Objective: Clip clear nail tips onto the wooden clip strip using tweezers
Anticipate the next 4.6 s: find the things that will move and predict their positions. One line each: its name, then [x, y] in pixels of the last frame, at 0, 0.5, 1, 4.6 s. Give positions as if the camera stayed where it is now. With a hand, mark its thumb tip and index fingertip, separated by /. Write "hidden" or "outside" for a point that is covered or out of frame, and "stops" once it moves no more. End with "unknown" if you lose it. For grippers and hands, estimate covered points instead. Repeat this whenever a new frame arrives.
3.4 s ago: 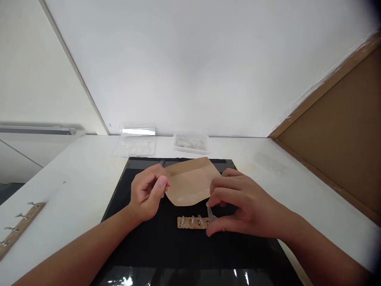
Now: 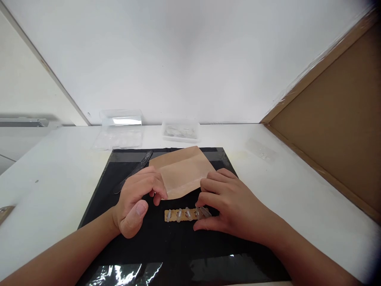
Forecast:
wooden clip strip with clear nail tips: [188, 214] [188, 214] [188, 214] [333, 267]
left hand: [147, 204]/[166, 202] [146, 206]/[166, 202] [164, 226]/[171, 210] [168, 216]/[171, 212]
right hand: [195, 229]/[204, 207] [197, 241]/[201, 205] [213, 238]/[208, 203] outside

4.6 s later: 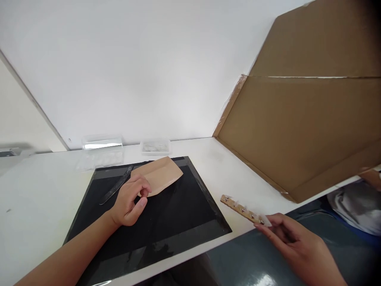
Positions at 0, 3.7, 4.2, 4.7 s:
left hand: [146, 197]/[149, 197] [149, 206]/[148, 197] [152, 201]/[145, 210] [150, 202]/[146, 209]

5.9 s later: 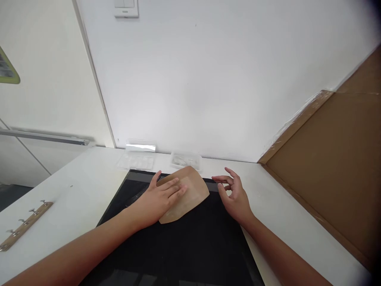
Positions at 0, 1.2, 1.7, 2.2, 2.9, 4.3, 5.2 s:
wooden strip with bare metal clips: [26, 226] hidden hidden [88, 200] [151, 174] [172, 216] [172, 236]
brown paper tray: [182, 195] [176, 192] [176, 192] [176, 192] [181, 197] [211, 188] [198, 193]
right hand: [219, 183]/[225, 168] [212, 189]/[213, 175] [213, 187]/[214, 174] [220, 183]/[228, 168] [198, 202]/[198, 205] [222, 193]/[222, 194] [215, 190]/[215, 184]

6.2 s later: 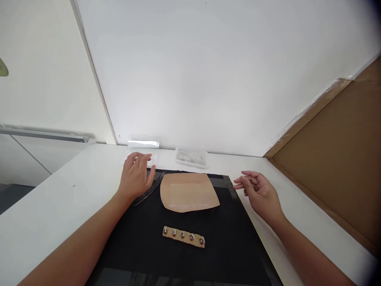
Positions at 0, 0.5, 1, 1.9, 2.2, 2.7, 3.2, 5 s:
left hand: [153, 168]/[153, 157] [149, 168]/[146, 164] [152, 173]/[151, 171] [149, 170]/[150, 166] [149, 171]/[150, 167] [151, 171]/[151, 167] [152, 173]/[153, 169] [143, 169]/[144, 165]
right hand: [241, 175]/[240, 174] [249, 174]/[242, 178] [234, 185]/[235, 181] [245, 177]/[242, 180] [237, 179]/[231, 182] [234, 181]/[237, 192] [255, 175]/[260, 165] [260, 182]/[260, 187]

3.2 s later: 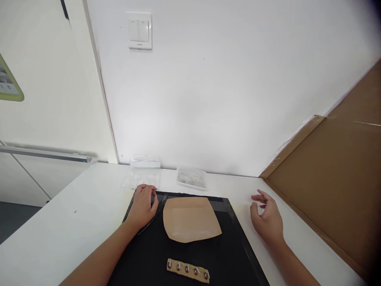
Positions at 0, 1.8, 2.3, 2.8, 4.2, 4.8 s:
clear plastic sheet of adhesive tabs: hidden [257, 203] [266, 205] [259, 206] [236, 189] hidden
left hand: [156, 196]/[157, 192] [147, 192]/[147, 187] stops
right hand: [253, 200]/[257, 189] [259, 206]/[259, 209] [258, 201]/[260, 199] [254, 202]/[255, 201] [230, 189]/[231, 177] [229, 184]/[227, 178]

